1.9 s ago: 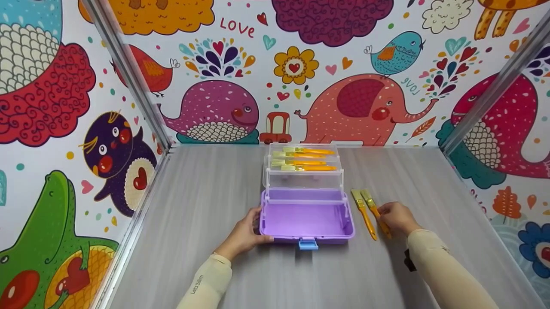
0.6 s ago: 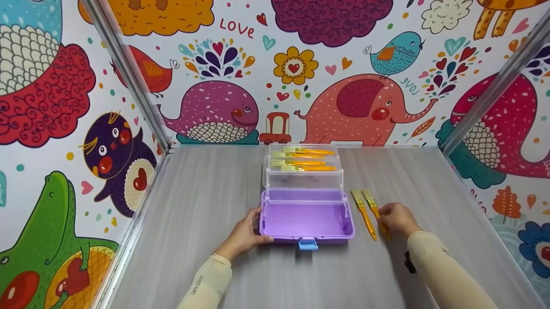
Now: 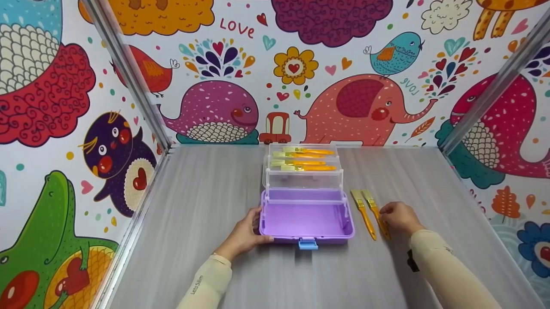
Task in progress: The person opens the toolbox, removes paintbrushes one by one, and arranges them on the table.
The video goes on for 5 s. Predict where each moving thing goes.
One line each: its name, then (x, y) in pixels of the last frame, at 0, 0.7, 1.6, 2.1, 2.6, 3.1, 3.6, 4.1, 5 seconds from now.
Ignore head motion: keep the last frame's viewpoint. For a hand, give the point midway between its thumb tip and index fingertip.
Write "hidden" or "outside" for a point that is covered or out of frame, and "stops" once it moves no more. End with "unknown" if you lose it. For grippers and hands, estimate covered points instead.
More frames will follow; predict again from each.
right hand: (381, 220) (375, 195) (343, 171) (326, 166) (318, 164) (315, 168) stops

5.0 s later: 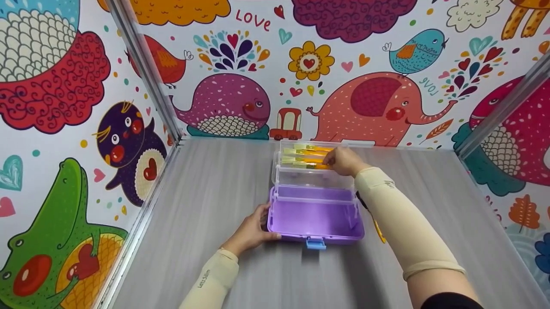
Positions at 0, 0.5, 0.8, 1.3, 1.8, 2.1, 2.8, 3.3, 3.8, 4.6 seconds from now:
orange-handled paintbrush: (318, 166) (320, 158) (323, 153) (345, 156) (383, 183) (396, 198) (401, 212) stops
right hand: (327, 170) (330, 163) (334, 162) (356, 169) (386, 192) (396, 207) (402, 222) (403, 225) stops

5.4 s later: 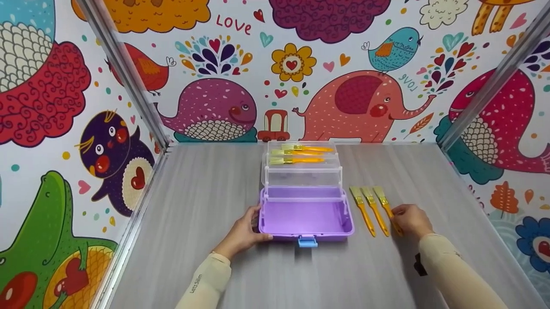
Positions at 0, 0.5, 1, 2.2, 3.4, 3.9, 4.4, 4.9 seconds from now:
orange-handled paintbrush: (297, 160) (297, 160) (297, 160) (297, 160) (296, 164) (300, 157) (310, 146) (334, 154)
right hand: (392, 221) (394, 215) (378, 179) (302, 163) (303, 167) (307, 161) (318, 155) (342, 164)

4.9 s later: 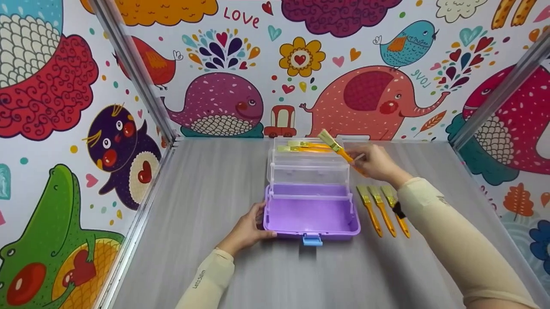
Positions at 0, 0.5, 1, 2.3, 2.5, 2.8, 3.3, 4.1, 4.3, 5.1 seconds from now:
orange-handled paintbrush: (342, 152) (372, 177) (394, 194) (409, 209) (409, 209) (408, 210) (409, 210) (410, 211) (410, 211) hidden
right hand: (349, 162) (375, 188) (396, 204) (411, 218) stops

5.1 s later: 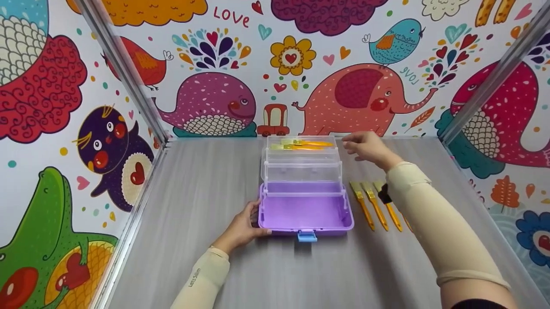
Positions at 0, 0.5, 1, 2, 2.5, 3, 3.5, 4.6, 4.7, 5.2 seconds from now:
orange-handled paintbrush: (297, 147) (297, 147) (297, 147) (297, 147) (293, 147) (295, 147) (299, 143) (366, 170) (374, 175) (408, 194)
right hand: (343, 147) (318, 141) (307, 143) (308, 151) (308, 152) (308, 150) (310, 147) (372, 179) (379, 184) (410, 202)

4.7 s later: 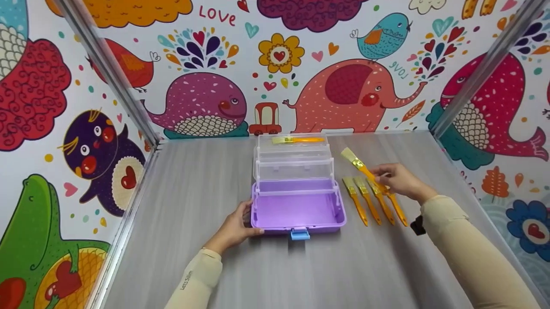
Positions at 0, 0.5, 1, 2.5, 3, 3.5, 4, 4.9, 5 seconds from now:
orange-handled paintbrush: (365, 171) (400, 188) (408, 198) (408, 203) (408, 203) (408, 203) hidden hidden hidden
right hand: (371, 179) (403, 197) (411, 207) (411, 202) (407, 195) (361, 161) (342, 151) (300, 143) (301, 144)

